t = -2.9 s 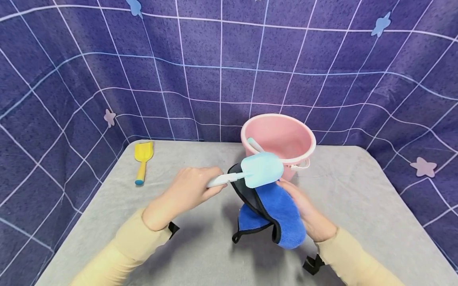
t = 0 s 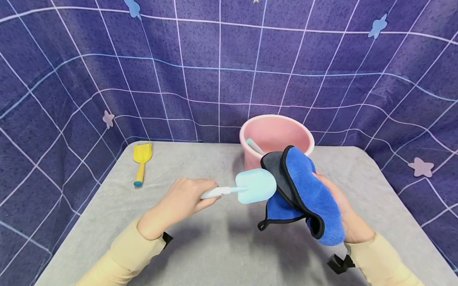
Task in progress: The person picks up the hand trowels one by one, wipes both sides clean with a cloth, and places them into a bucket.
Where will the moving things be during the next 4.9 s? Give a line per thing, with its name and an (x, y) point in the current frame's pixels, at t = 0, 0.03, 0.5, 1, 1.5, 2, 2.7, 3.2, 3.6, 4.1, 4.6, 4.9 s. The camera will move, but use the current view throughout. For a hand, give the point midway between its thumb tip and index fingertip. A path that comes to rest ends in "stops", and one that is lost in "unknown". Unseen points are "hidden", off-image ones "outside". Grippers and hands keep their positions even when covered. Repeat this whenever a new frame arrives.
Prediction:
light blue trowel with white handle: (242, 189) (242, 189) (236, 191) (229, 185) (231, 169) (239, 143) (257, 124) (266, 129) (270, 136) (269, 151) stops
blue cloth with black trim: hidden hidden (317, 194) (324, 196) (324, 199) (316, 200) (300, 203) (291, 209) (285, 211) stops
left hand: (211, 196) (211, 196) (206, 197) (199, 193) (200, 176) (209, 151) (234, 129) (247, 130) (257, 134) (257, 149) (258, 152) (259, 154)

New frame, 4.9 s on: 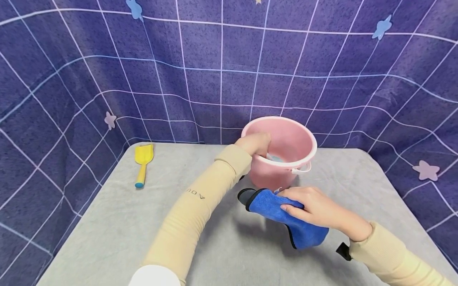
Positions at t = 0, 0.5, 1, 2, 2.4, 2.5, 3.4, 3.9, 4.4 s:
blue cloth with black trim: (285, 215) (287, 214) (290, 212) (292, 214) (292, 217) (292, 217) (294, 219) (295, 217) (297, 216)
left hand: (261, 156) (259, 151) (252, 142) (176, 152) (148, 164) (144, 166) (135, 176) (135, 177) (131, 175)
right hand: (275, 205) (277, 203) (280, 200) (283, 203) (285, 206) (285, 207) (289, 209) (290, 208) (292, 206)

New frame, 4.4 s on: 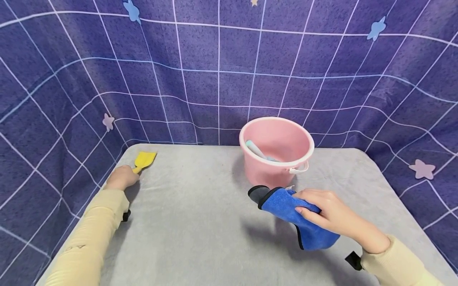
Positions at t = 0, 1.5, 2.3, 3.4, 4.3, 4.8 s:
yellow trowel: (139, 167) (147, 178) (171, 200) (231, 200) (234, 196) (235, 197)
blue cloth with black trim: (294, 215) (310, 199) (310, 189) (280, 180) (261, 194) (263, 197)
left hand: (129, 176) (135, 184) (157, 193) (202, 198) (222, 201) (225, 203)
right hand: (289, 206) (307, 186) (305, 180) (280, 173) (263, 190) (262, 197)

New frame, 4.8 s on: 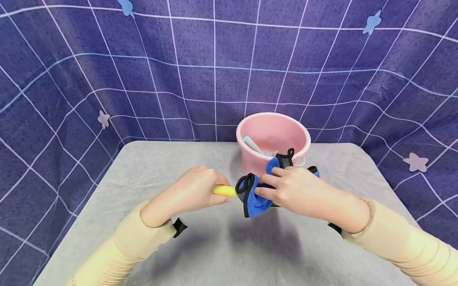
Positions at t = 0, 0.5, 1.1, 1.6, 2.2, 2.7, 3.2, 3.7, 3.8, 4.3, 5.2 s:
yellow trowel: (231, 191) (234, 192) (233, 194) (227, 200) (222, 202) (219, 197) (228, 202) (241, 195) (242, 195) (235, 194) (243, 194)
blue cloth with black trim: (260, 192) (261, 193) (270, 193) (275, 198) (287, 201) (294, 200) (296, 200) (277, 193) (273, 193) (261, 195) (265, 197)
left hand: (222, 198) (218, 198) (209, 200) (202, 206) (196, 208) (192, 206) (201, 208) (216, 203) (218, 202) (223, 200) (223, 200)
right hand: (259, 192) (263, 189) (274, 188) (279, 191) (286, 195) (290, 190) (296, 176) (278, 170) (274, 172) (259, 188) (265, 187)

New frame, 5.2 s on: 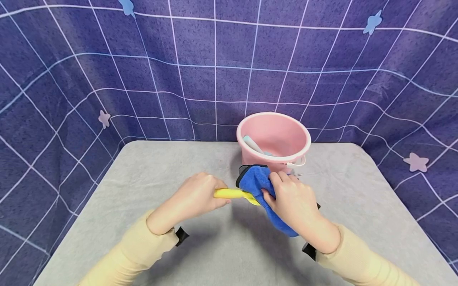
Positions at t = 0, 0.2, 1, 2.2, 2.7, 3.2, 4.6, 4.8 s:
yellow trowel: (243, 194) (242, 193) (231, 195) (230, 198) (240, 197) (245, 194) (241, 196) (240, 194)
blue cloth with black trim: (266, 196) (269, 194) (285, 196) (293, 201) (286, 196) (266, 195) (266, 193) (268, 191)
left hand: (223, 199) (221, 199) (207, 202) (205, 205) (215, 204) (226, 200) (222, 201) (217, 200)
right hand: (265, 187) (270, 185) (287, 184) (297, 185) (290, 180) (267, 184) (266, 197) (270, 195)

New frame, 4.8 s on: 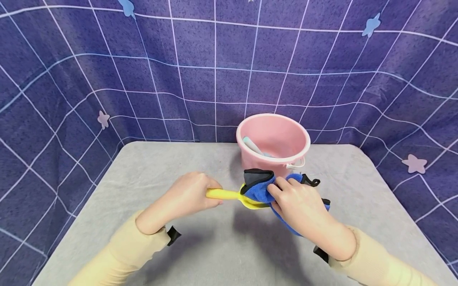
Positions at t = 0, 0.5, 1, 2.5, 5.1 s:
yellow trowel: (240, 195) (230, 193) (220, 194) (231, 178) (245, 190)
blue cloth with black trim: (268, 192) (273, 189) (278, 189) (266, 215) (279, 207)
left hand: (217, 201) (207, 200) (197, 202) (203, 187) (220, 198)
right hand: (270, 196) (274, 192) (279, 191) (259, 191) (270, 188)

